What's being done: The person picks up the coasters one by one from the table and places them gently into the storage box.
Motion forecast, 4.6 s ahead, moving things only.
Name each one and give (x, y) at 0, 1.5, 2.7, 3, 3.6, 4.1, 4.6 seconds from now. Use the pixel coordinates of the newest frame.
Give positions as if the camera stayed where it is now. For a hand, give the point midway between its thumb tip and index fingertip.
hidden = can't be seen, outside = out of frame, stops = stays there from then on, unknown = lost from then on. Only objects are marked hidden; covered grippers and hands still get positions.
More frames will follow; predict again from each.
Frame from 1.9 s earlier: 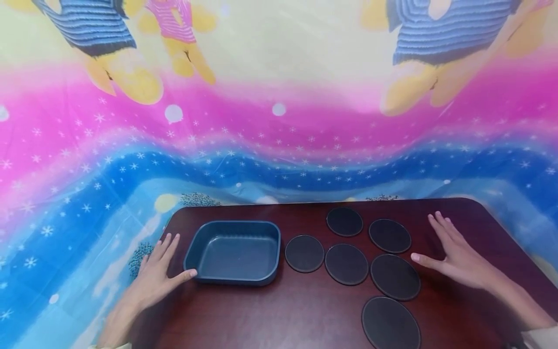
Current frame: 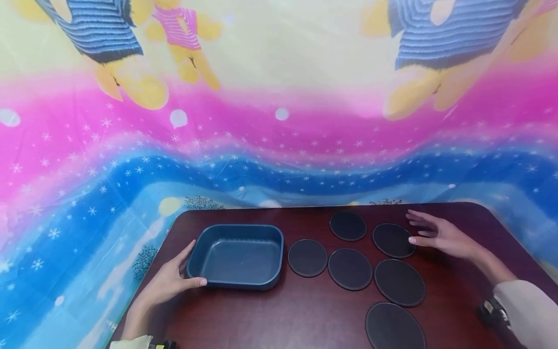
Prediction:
dark round coaster: (394, 240) (393, 239) (405, 239) (409, 237) (404, 237) (399, 235) (392, 232)
right hand: (413, 225) (398, 234) (420, 229) (425, 228) (418, 229) (414, 226) (407, 225)

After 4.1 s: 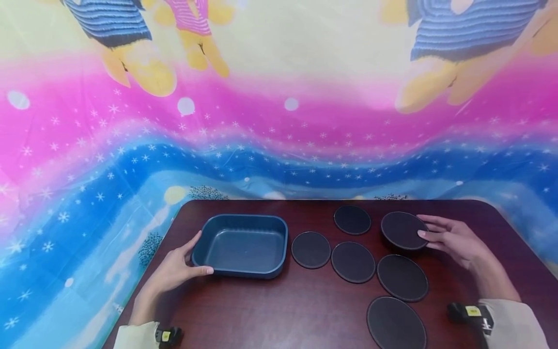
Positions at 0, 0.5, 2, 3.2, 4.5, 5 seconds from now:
dark round coaster: (405, 231) (398, 228) (363, 228) (335, 230) (292, 231) (281, 233)
right hand: (419, 223) (413, 221) (379, 220) (350, 222) (307, 224) (296, 224)

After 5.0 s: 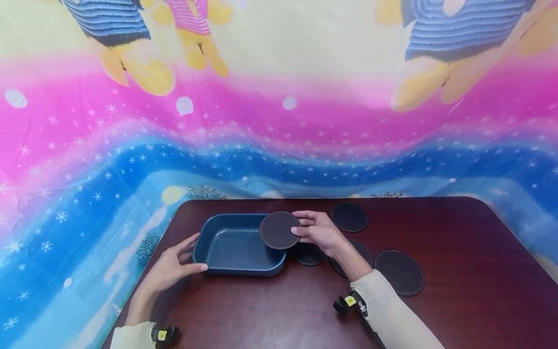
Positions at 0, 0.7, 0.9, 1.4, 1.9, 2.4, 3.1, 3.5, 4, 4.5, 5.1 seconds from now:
dark round coaster: (280, 231) (272, 232) (268, 233) (262, 237) (258, 240) (257, 242) (259, 251) stops
right hand: (294, 222) (285, 223) (282, 223) (274, 226) (269, 229) (268, 230) (270, 225) (288, 223) (323, 227) (361, 232) (394, 240)

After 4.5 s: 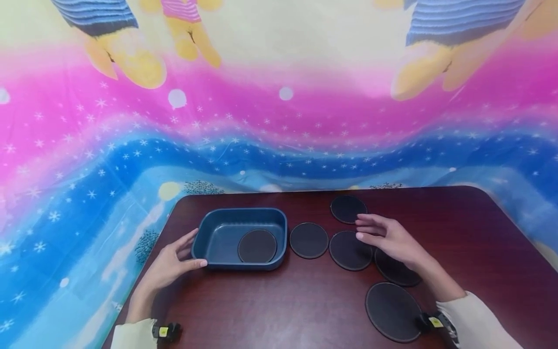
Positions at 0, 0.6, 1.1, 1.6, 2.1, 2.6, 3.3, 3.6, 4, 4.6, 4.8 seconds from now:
dark round coaster: (398, 266) (398, 266) (398, 266) (398, 266) (400, 263) (403, 259) (400, 253) (398, 249) (396, 245) (388, 237) (383, 235)
right hand: (360, 225) (394, 232) (406, 242) (404, 257) (404, 256) (410, 248) (415, 240) (414, 237) (413, 235) (406, 228) (401, 225)

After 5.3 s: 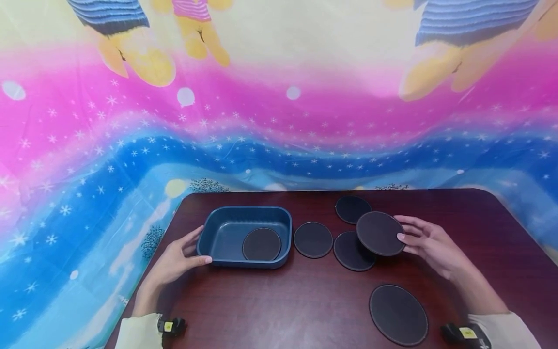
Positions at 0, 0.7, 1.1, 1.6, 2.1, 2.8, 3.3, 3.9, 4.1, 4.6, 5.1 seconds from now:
dark round coaster: (381, 234) (366, 231) (357, 229) (347, 228) (340, 226) (325, 221) (314, 220) (302, 219) (298, 221) (286, 225) (277, 225)
right hand: (399, 226) (384, 223) (375, 220) (367, 219) (358, 216) (345, 213) (332, 212) (320, 213) (315, 214) (303, 217) (294, 216)

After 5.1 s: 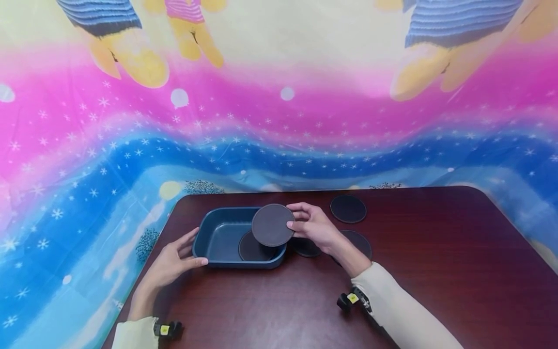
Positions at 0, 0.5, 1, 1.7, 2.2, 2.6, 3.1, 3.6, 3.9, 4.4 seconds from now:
dark round coaster: (273, 225) (268, 227) (263, 228) (259, 233) (258, 234) (260, 240) stops
right hand: (289, 216) (284, 217) (278, 218) (272, 221) (269, 222) (268, 222) (281, 215) (311, 221) (337, 228) (368, 246)

